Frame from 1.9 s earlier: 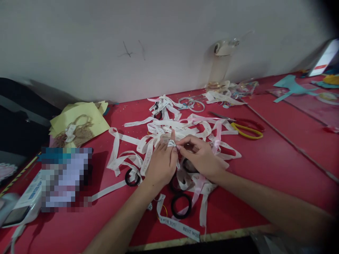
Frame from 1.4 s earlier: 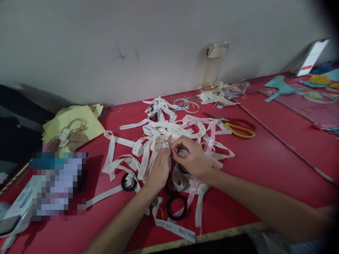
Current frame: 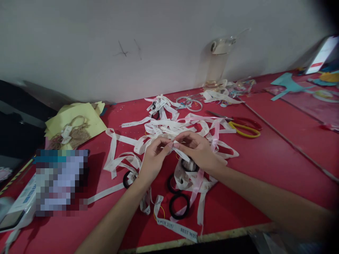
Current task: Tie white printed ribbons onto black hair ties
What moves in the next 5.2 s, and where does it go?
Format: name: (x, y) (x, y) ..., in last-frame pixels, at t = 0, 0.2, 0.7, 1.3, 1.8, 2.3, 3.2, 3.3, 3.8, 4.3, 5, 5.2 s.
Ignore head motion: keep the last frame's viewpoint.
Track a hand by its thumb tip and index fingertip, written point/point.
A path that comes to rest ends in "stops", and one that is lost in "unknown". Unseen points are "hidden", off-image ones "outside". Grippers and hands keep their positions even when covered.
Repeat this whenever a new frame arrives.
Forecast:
white printed ribbon: (174, 146) (174, 146) (172, 147) (172, 147) (175, 149) (175, 150) (176, 152) stops
right hand: (176, 144)/(177, 140) (177, 143)/(177, 141) (177, 145)/(177, 142) (177, 145)/(177, 142) (179, 145)/(177, 143) (179, 146)/(176, 144) (178, 148)/(175, 146) stops

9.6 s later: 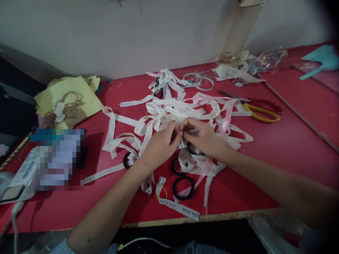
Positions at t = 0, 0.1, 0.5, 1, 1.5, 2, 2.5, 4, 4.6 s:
white printed ribbon: (182, 140) (182, 140) (182, 140) (182, 140) (181, 140) (182, 139) (181, 140) (181, 133) (180, 127)
right hand: (185, 134)/(181, 133) (185, 134)/(181, 133) (184, 135)/(182, 133) (185, 135)/(181, 133) (185, 135)/(181, 133) (185, 134)/(181, 133) (185, 134)/(181, 133) (185, 130)/(183, 128) (187, 124)/(186, 123)

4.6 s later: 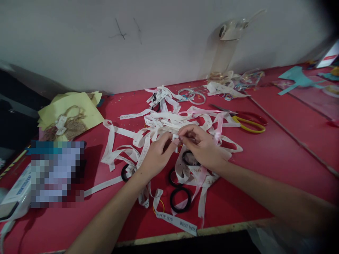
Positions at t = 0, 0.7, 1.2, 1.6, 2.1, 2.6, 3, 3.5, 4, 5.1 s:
left hand: (177, 141)/(175, 146) (171, 134)/(165, 145) (171, 135)/(165, 146) (175, 141)/(171, 146) (177, 140)/(174, 141) (174, 138)/(174, 142) (172, 137)/(173, 141) (173, 138)/(172, 143) stops
right hand: (182, 137)/(181, 136) (179, 139)/(180, 135) (179, 140)/(178, 136) (179, 139)/(176, 133) (183, 133)/(183, 136) (179, 139)/(178, 141) (178, 140)/(179, 143) stops

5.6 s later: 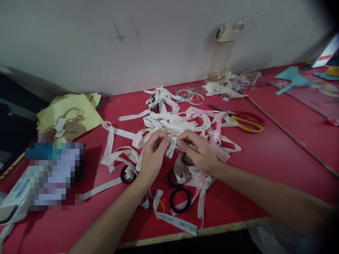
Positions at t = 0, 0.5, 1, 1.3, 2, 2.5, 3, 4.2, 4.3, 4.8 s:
white printed ribbon: (172, 145) (173, 143) (173, 143) (174, 145) (177, 146) stops
left hand: (169, 138)/(169, 143) (170, 135)/(169, 144) (171, 137)/(167, 147) (172, 138)/(168, 149) (177, 142)/(171, 153) (177, 143)/(172, 153) (177, 144)/(174, 152) stops

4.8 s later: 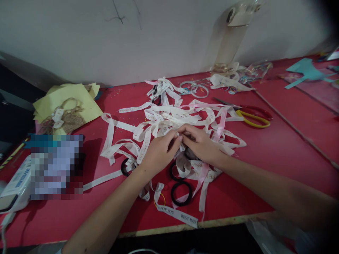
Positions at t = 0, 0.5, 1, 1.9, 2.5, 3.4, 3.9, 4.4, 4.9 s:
white printed ribbon: (181, 141) (181, 141) (181, 142) (181, 142) (181, 142) (181, 139) (179, 133) (176, 130) (177, 126)
left hand: (181, 139)/(176, 145) (181, 139)/(176, 146) (181, 139)/(176, 146) (180, 140)/(177, 146) (180, 140)/(177, 146) (172, 128)/(168, 140) (180, 136)/(177, 139) (172, 136)/(170, 135) (171, 133)/(169, 129)
right hand: (180, 137)/(178, 138) (180, 137)/(178, 138) (180, 138)/(177, 138) (180, 138)/(177, 139) (180, 138)/(176, 138) (182, 130)/(180, 133) (183, 131)/(181, 130) (179, 133)/(179, 137) (183, 125)/(182, 128)

